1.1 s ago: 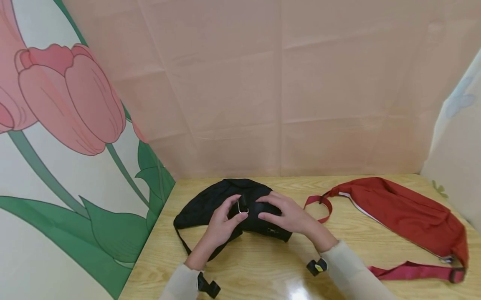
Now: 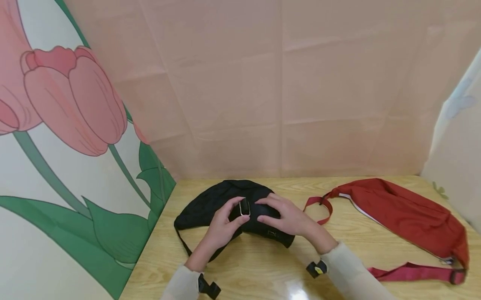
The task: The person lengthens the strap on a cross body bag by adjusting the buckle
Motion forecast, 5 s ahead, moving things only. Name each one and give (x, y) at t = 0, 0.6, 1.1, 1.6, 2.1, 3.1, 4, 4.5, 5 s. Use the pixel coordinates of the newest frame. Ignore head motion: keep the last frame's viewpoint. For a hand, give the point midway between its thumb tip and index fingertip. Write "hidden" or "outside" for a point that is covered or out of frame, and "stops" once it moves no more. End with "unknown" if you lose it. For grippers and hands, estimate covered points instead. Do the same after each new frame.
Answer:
black crossbody bag: (227, 198) (228, 198) (228, 198) (227, 198) (228, 198) (229, 199) (234, 203) stops
left hand: (256, 207) (255, 208) (255, 207) (254, 207) (254, 208) (258, 213) (270, 225) (273, 233) (272, 237)

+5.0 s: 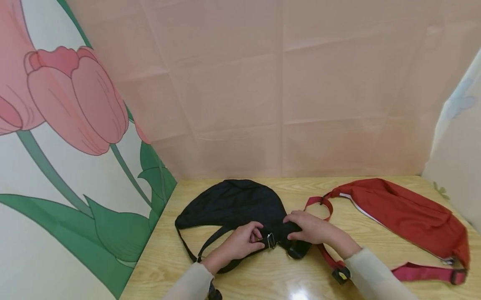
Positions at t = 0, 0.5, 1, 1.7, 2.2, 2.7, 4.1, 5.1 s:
black crossbody bag: (235, 204) (236, 204) (239, 205) (238, 206) (224, 202) (211, 197) (201, 197) (192, 202)
left hand: (272, 236) (254, 221) (231, 203) (226, 208) (210, 209) (198, 209) (191, 210) (227, 200)
right hand: (294, 231) (285, 232) (266, 245) (266, 260) (276, 282) (291, 291) (291, 285) (301, 264)

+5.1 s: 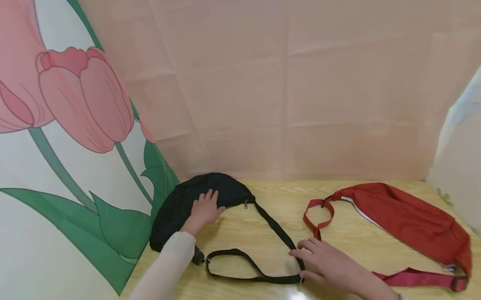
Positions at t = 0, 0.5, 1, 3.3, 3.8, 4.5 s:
red crossbody bag: (407, 219) (407, 219) (407, 219) (404, 220) (392, 216) (381, 215)
left hand: (229, 200) (300, 215) (358, 248) (373, 264) (349, 243) (369, 240)
right hand: (303, 265) (349, 252) (393, 258) (441, 276) (421, 254) (401, 236)

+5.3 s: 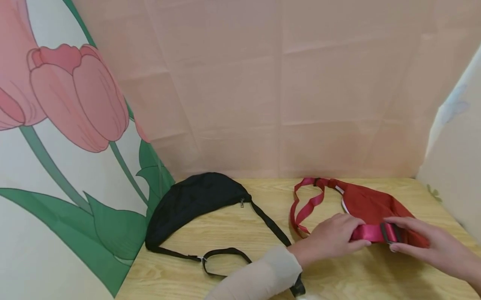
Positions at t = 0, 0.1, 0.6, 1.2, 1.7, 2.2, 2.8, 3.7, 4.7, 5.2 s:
left hand: (377, 237) (378, 237) (384, 238) (389, 239) (387, 241) (381, 244) stops
right hand: (397, 233) (398, 233) (395, 233) (395, 235) (395, 235) (392, 241) (390, 243) (394, 239) (396, 242) (392, 243)

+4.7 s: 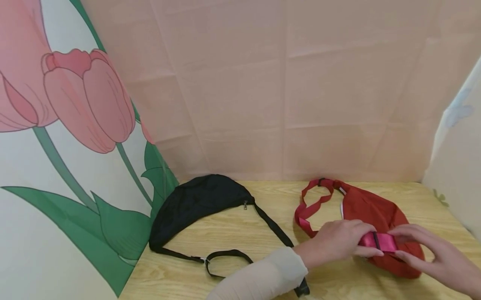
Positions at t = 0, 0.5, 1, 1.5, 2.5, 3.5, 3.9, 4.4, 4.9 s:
left hand: (387, 246) (388, 247) (388, 248) (388, 248) (384, 248) (382, 251) (379, 249) stops

